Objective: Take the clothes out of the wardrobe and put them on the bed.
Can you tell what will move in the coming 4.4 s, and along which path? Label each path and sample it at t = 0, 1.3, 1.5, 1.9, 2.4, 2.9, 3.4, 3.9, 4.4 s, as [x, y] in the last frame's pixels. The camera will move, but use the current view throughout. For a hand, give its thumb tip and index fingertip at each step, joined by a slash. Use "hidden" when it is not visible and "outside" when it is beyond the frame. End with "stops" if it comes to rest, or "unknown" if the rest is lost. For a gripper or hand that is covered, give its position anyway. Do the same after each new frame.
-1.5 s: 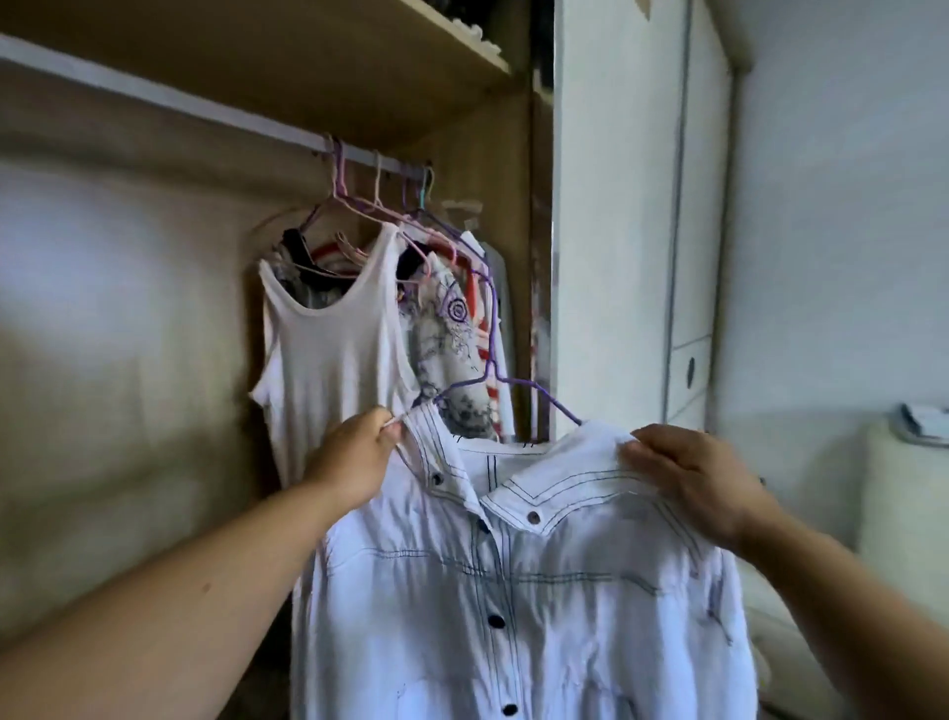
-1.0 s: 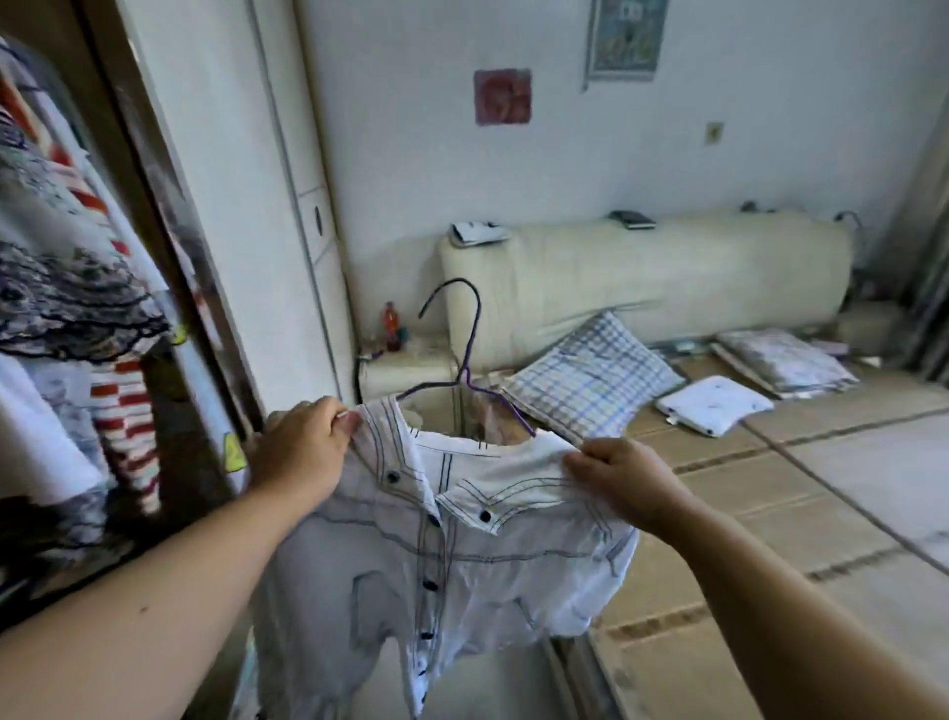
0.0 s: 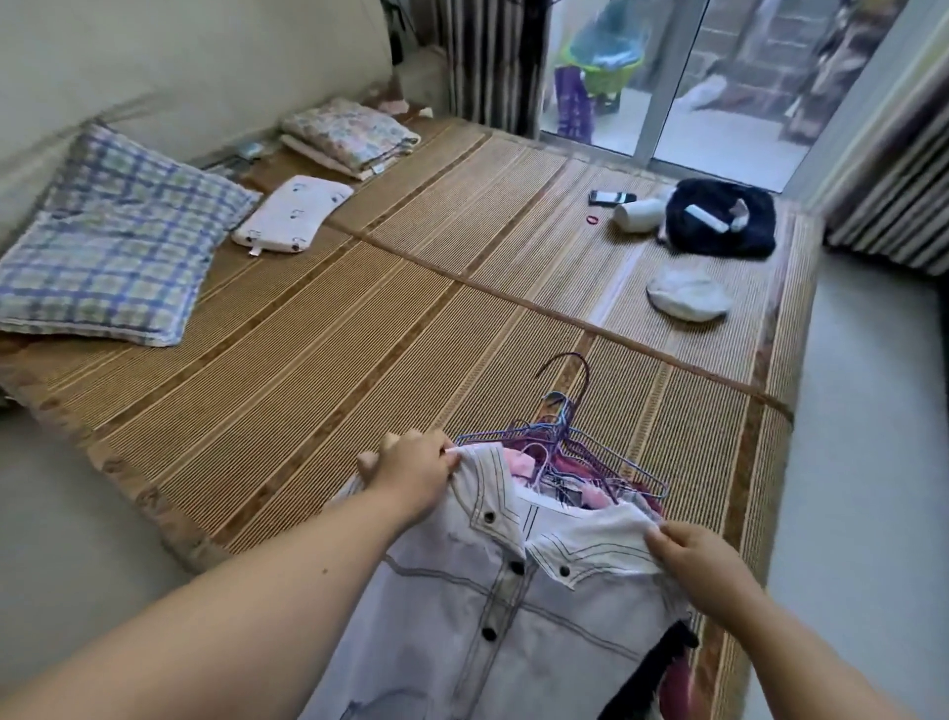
left hand: [455, 441]/[449, 452] outside unknown
right hand: [641, 526]/[644, 560] outside unknown

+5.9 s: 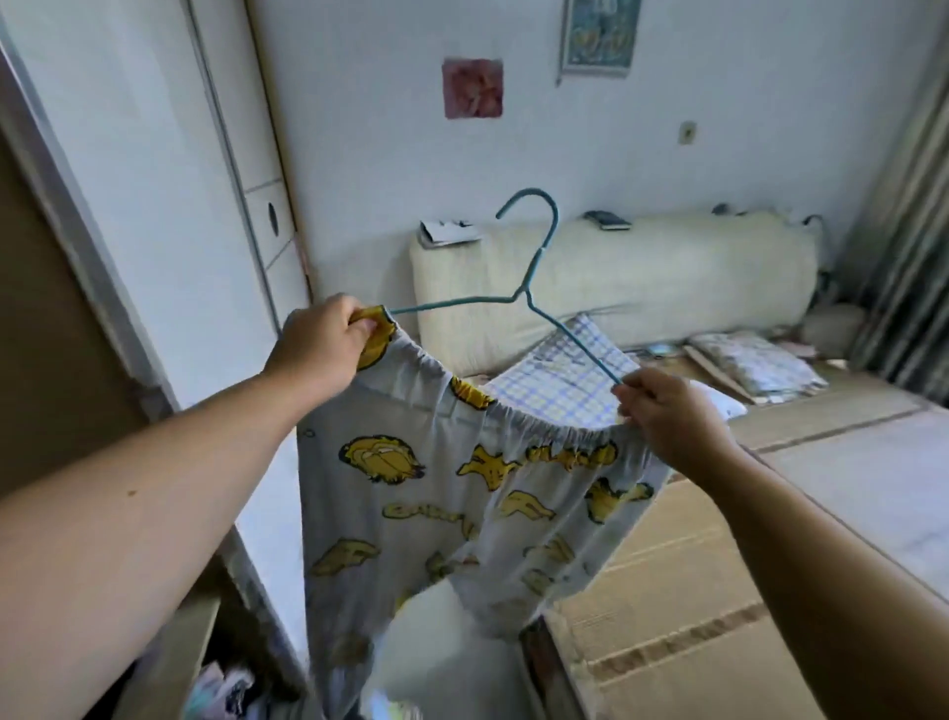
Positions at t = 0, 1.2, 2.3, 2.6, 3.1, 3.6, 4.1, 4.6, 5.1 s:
yellow cartoon-print pants on hanger: [460, 512] outside outside stops
left hand: [372, 310]/[365, 318] outside outside/[871, 654] [672, 627]/[622, 536] unknown
right hand: [614, 392]/[620, 409] outside outside/[889, 656] [639, 617]/[613, 535] outside unknown

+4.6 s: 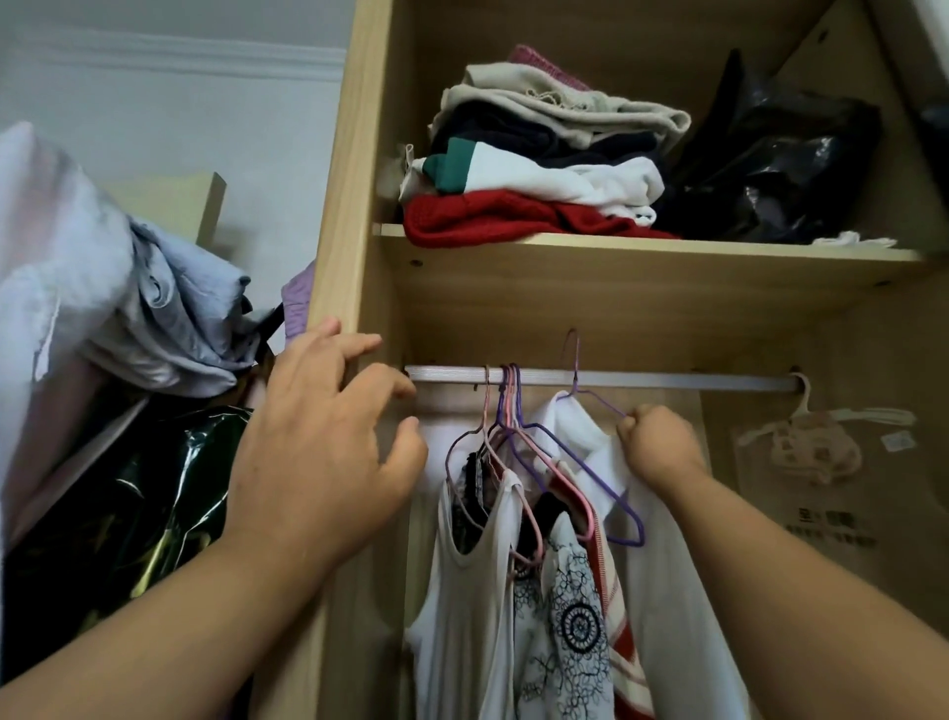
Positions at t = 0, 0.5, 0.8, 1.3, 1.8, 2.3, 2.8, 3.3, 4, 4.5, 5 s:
plain white collared shirt on hanger: [667, 594] outside outside hidden hidden hidden hidden hidden hidden hidden hidden
left hand: [406, 422]/[400, 399] [533, 500]/[527, 468] [792, 641]/[772, 546] outside unknown
right hand: [628, 420]/[628, 436] [903, 488]/[883, 511] outside unknown

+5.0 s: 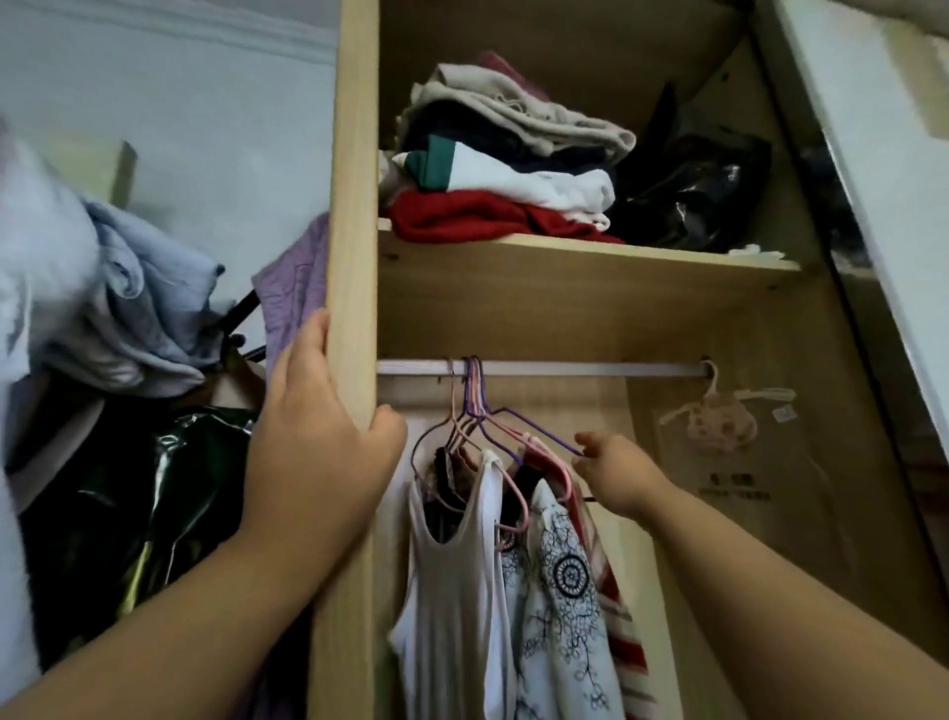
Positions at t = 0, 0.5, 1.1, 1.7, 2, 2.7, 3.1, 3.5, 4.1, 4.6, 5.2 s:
red-trimmed white camisole on hanger: [581, 512] [567, 536] [657, 645] outside hidden hidden hidden hidden hidden hidden hidden
left hand: [379, 409]/[319, 305] [386, 407]/[329, 310] [550, 431]/[500, 309] [812, 618]/[805, 638] outside unknown
right hand: [572, 456]/[576, 433] [570, 413]/[567, 430] [760, 412]/[748, 426] outside unknown

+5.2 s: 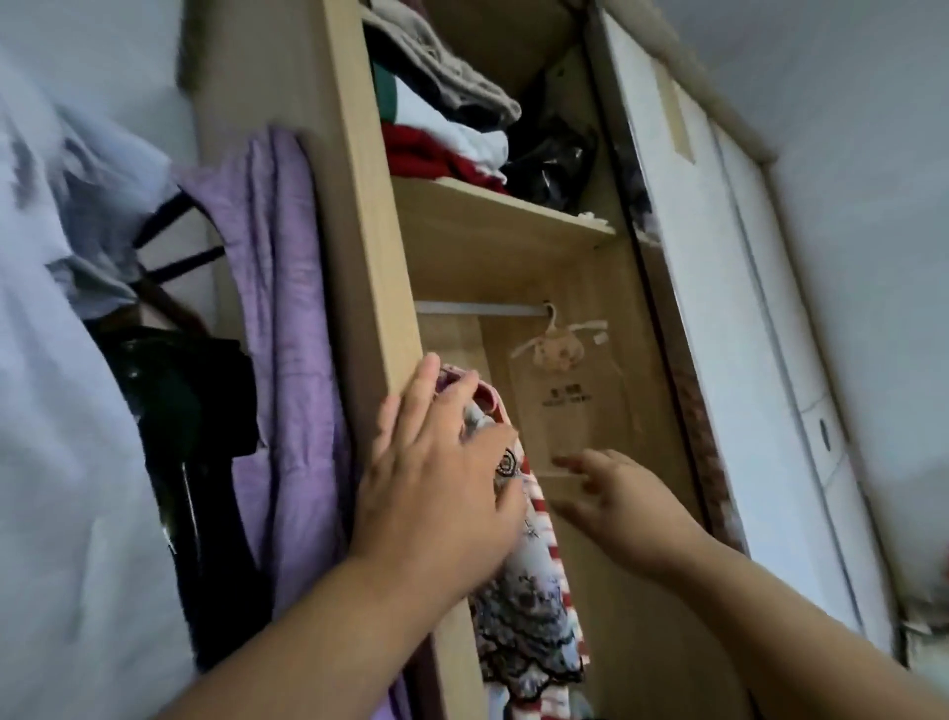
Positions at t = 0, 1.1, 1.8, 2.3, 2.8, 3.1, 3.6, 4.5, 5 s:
red and white striped shirt on hanger: [556, 564] [513, 450] [560, 421] [741, 468] outside outside hidden hidden hidden
left hand: [515, 482]/[510, 438] [398, 315]/[352, 212] [445, 304]/[399, 199] [592, 385]/[561, 352] [684, 512]/[690, 519] [848, 652]/[839, 653] unknown
right hand: [544, 497]/[544, 452] [454, 369]/[452, 389] [528, 323]/[525, 334] [738, 358]/[729, 363] outside outside unknown

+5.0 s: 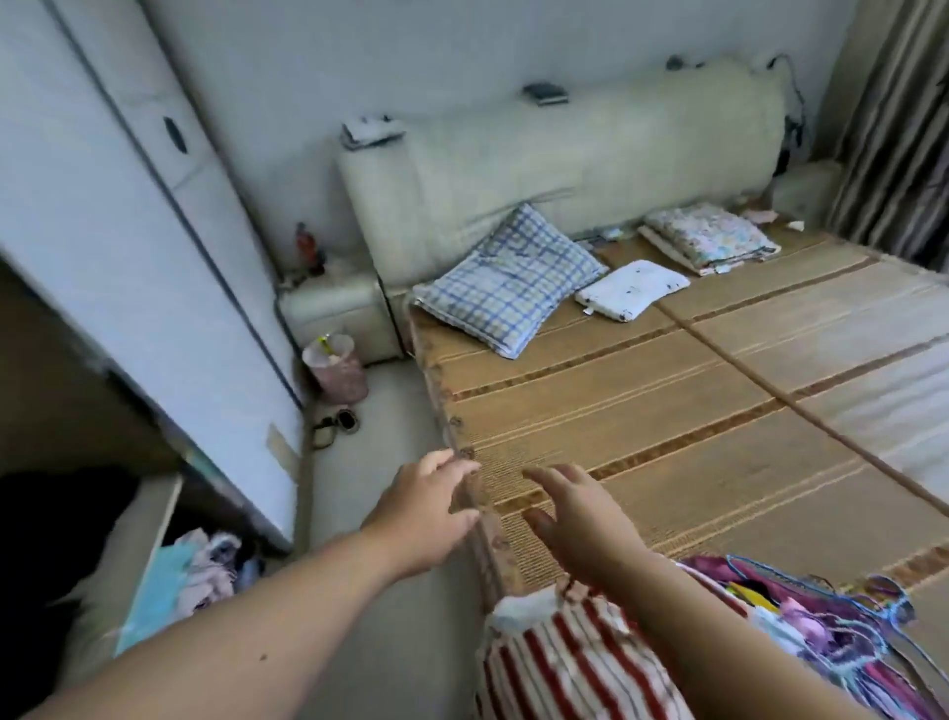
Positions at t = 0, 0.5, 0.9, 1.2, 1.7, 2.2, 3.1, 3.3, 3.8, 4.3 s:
gray-brown tank top on pink hanger: hidden hidden hidden hidden hidden outside outside outside [81, 448] [350, 677]
left hand: [478, 504]/[477, 452] outside unknown
right hand: [523, 503]/[517, 460] outside outside unknown

